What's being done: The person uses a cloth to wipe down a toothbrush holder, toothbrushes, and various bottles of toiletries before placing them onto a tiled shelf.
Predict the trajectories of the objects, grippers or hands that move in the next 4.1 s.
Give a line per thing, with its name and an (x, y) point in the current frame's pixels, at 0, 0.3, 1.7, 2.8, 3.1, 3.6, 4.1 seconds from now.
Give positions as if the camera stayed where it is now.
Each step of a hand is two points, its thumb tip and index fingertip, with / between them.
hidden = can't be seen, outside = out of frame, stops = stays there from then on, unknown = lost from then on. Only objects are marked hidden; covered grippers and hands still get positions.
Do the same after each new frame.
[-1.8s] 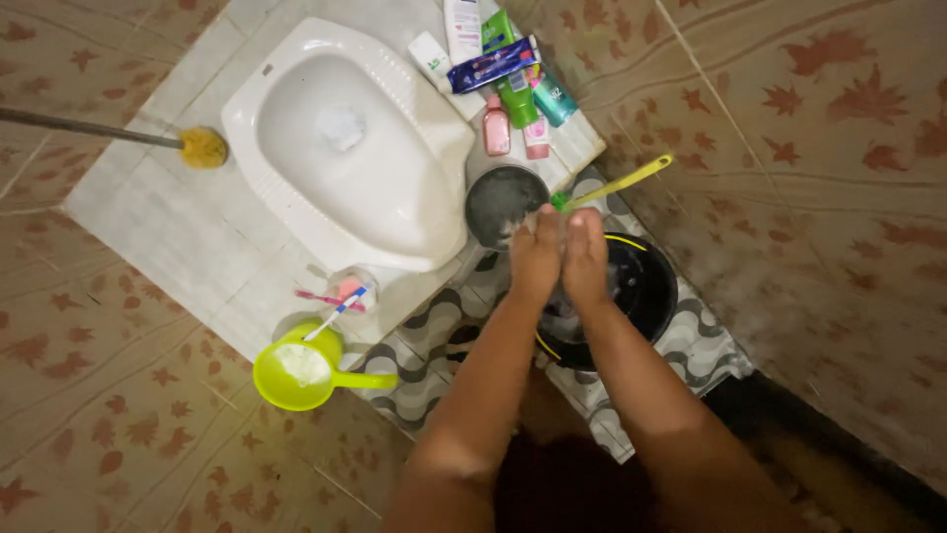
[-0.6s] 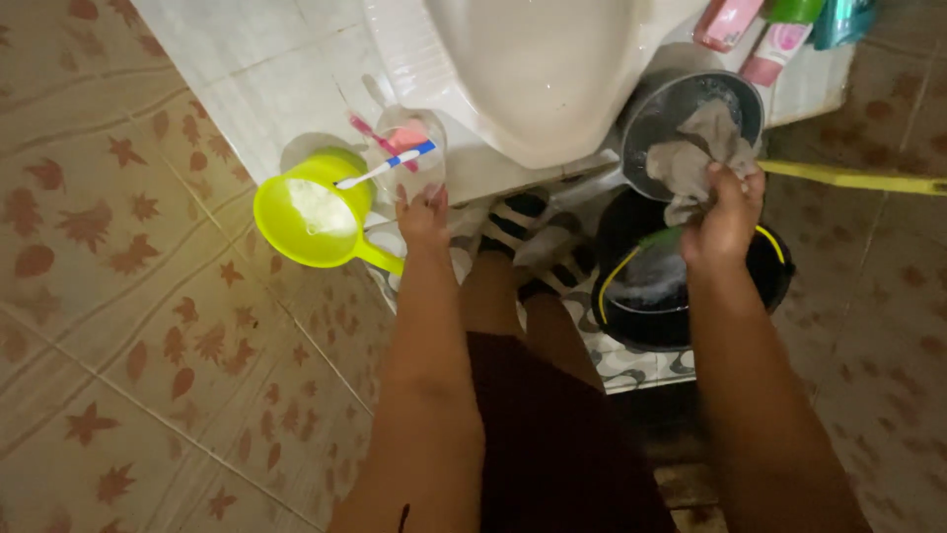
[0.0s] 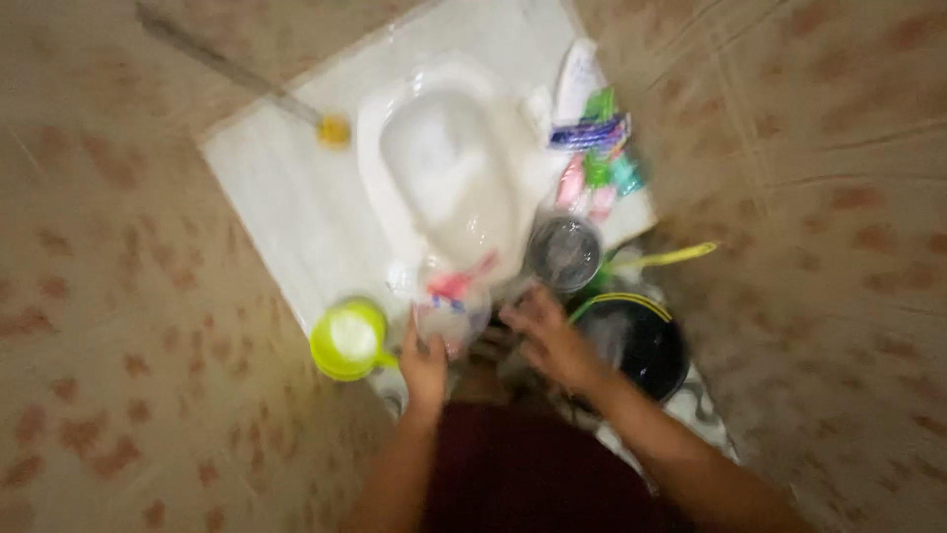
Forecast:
clear plastic cup with toothbrushes: (451, 311) (633, 320) hidden outside outside outside outside
left hand: (435, 338)/(413, 306) (554, 333)/(531, 274) outside outside outside outside outside
right hand: (526, 351)/(512, 314) (624, 356)/(636, 337) outside outside outside outside outside

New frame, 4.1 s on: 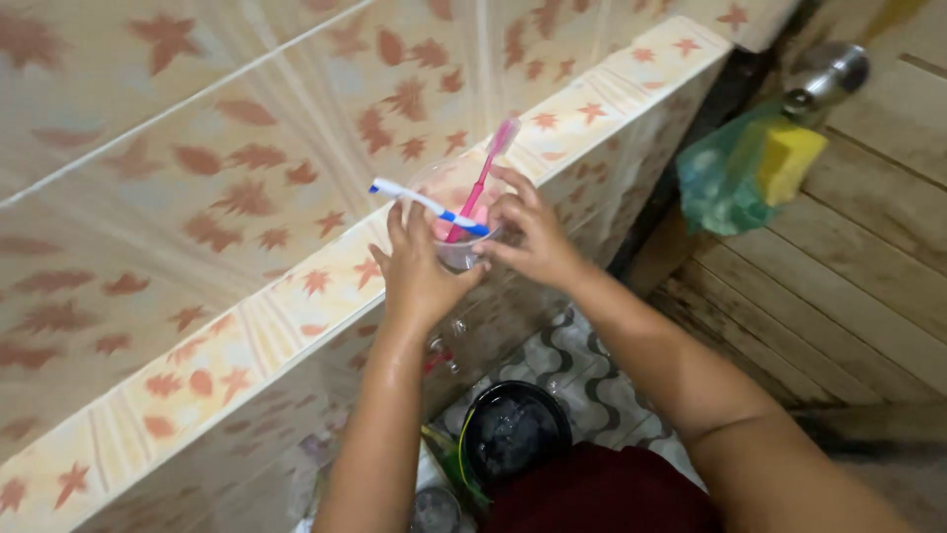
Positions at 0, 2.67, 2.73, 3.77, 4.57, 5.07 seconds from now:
clear plastic cup with toothbrushes: (460, 222) (596, 35) (596, 35) hidden hidden hidden
green conditioner tube: (355, 516) (355, 516) (355, 516) (355, 516) (355, 516) (352, 443)
left hand: (486, 274)/(414, 195) (491, 192)/(476, 145) (491, 191)/(476, 144) (307, 388)/(300, 383) outside outside
right hand: (478, 249)/(497, 223) outside outside (590, 203)/(596, 194) (399, 508)/(382, 499) (328, 490)/(309, 465)

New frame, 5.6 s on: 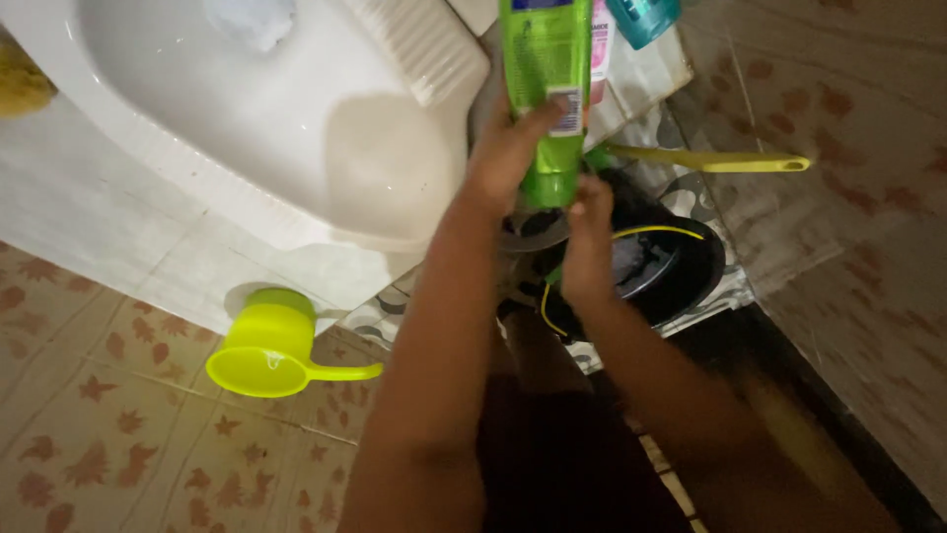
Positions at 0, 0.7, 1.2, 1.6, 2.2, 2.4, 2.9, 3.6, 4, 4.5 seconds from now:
gray cloth: (613, 182) (685, 237) outside outside outside outside (877, 57) outside outside outside
green conditioner tube: (546, 92) (645, 194) outside outside outside outside hidden hidden outside outside
left hand: (562, 107)/(545, 68) (524, 150)/(576, 122) (721, 21)/outside outside outside outside outside outside outside outside
right hand: (555, 194)/(565, 169) (683, 291)/(670, 245) outside outside outside outside (855, 125)/(920, 42) outside outside outside

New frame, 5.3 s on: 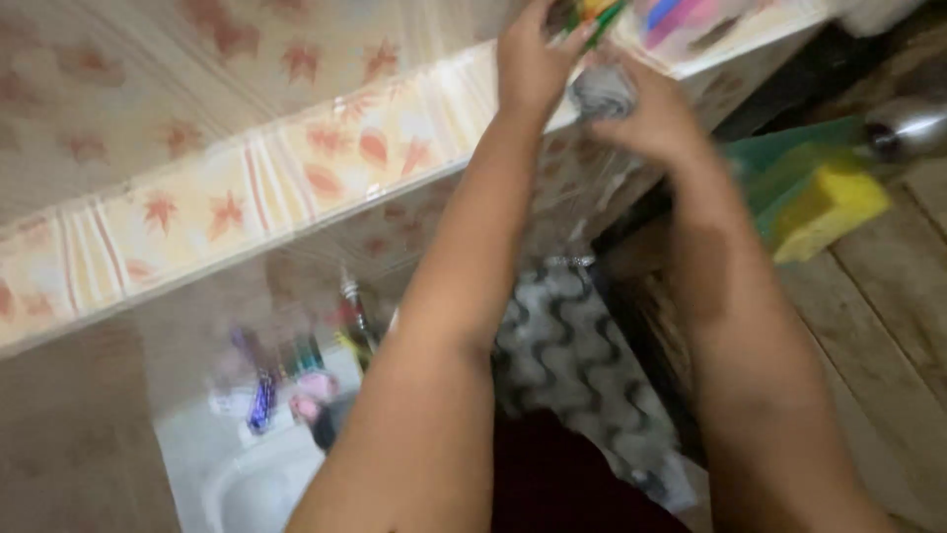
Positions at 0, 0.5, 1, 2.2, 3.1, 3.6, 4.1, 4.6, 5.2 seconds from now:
gray cloth: (602, 90) (606, 85) (610, 80) hidden (327, 441) (287, 464) outside (42, 428) (109, 402)
teal shampoo bottle: (306, 355) (306, 355) (306, 355) (290, 339) (253, 390) (248, 520) (177, 462) (147, 417) (46, 408)
right hand: (596, 130)/(608, 64) (581, 129)/(589, 79) (584, 114)/(611, 53) (317, 356)/(292, 329) (335, 439)/(318, 434) (303, 460)/(280, 447) outside (37, 452)/(28, 418) (91, 422)/(100, 371)

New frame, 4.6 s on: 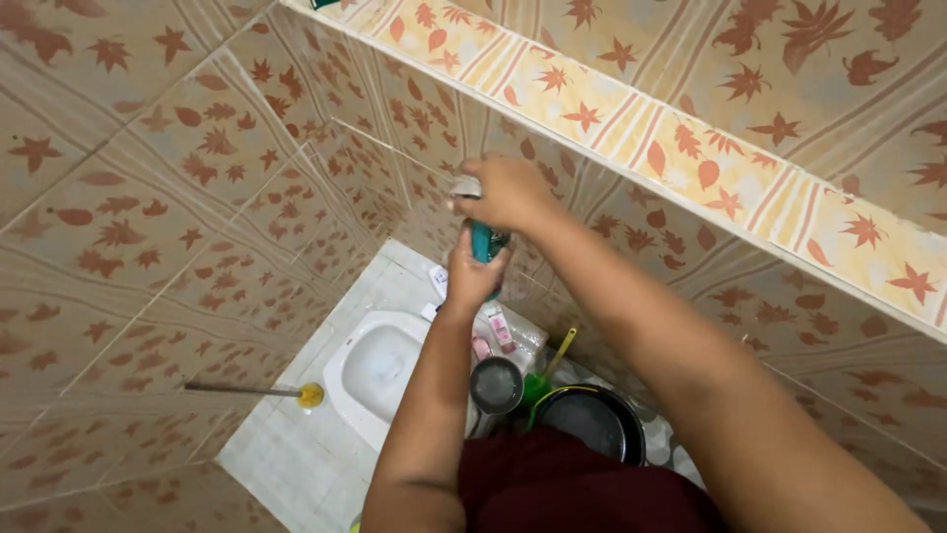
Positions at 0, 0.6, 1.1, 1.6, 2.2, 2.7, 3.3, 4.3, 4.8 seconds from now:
gray cloth: (468, 188) (487, 208) (500, 184) (513, 147) (551, 219) (913, 290) outside outside (747, 336)
teal shampoo bottle: (487, 237) (444, 177) (482, 195) (481, 180) (498, 183) (918, 194) outside outside hidden
left hand: (511, 245)/(487, 218) (434, 178)/(441, 175) (450, 176)/(464, 172) (483, 190)/(490, 177) (495, 192)/(505, 182) (897, 257)/(894, 188) outside outside (691, 337)/(689, 339)
right hand: (457, 198)/(465, 176) (476, 209)/(497, 186) (472, 199)/(498, 153) (505, 142)/(501, 140) (525, 246)/(545, 200) (858, 289)/(939, 269) outside outside (744, 349)/(765, 317)

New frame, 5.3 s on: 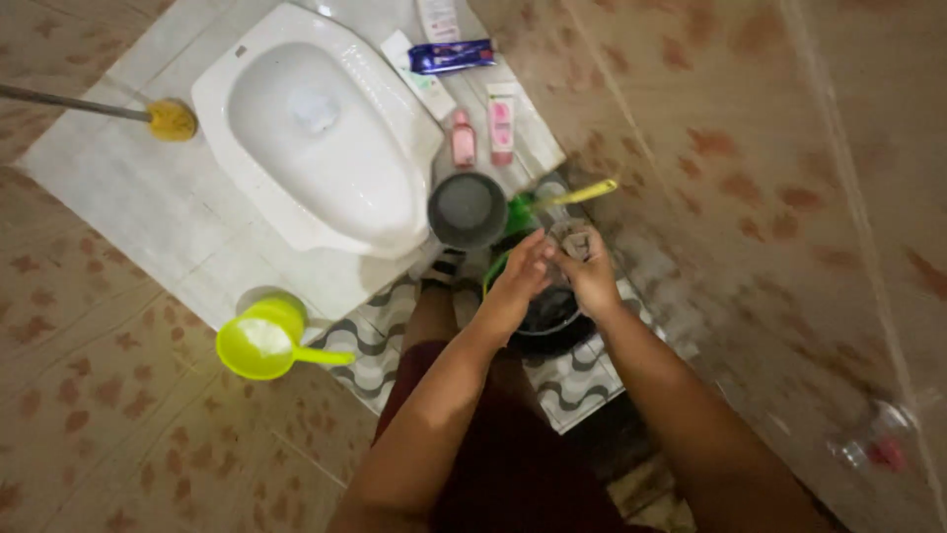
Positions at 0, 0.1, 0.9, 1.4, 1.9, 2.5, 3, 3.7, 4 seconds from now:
gray cloth: (570, 244) (538, 227) (505, 181) (476, 212) (395, 205) (650, 22) (614, 33) (775, 182) outside
white and pink Garnier tube: (502, 123) (502, 123) (484, 149) (384, 183) (392, 128) (540, 58) (562, 48) outside outside
left hand: (537, 263)/(539, 234) (508, 259)/(501, 227) (470, 197)/(461, 171) (376, 194)/(384, 174) (372, 163)/(421, 150) (505, 78)/(527, 64) (547, 57)/(558, 36) (790, 85)/(793, 36) outside
right hand: (552, 250)/(565, 234) (528, 234)/(539, 211) (484, 208)/(501, 174) (465, 232)/(479, 199) (395, 237)/(392, 180) (619, 19)/outside outside (815, 126)/(819, 105) outside

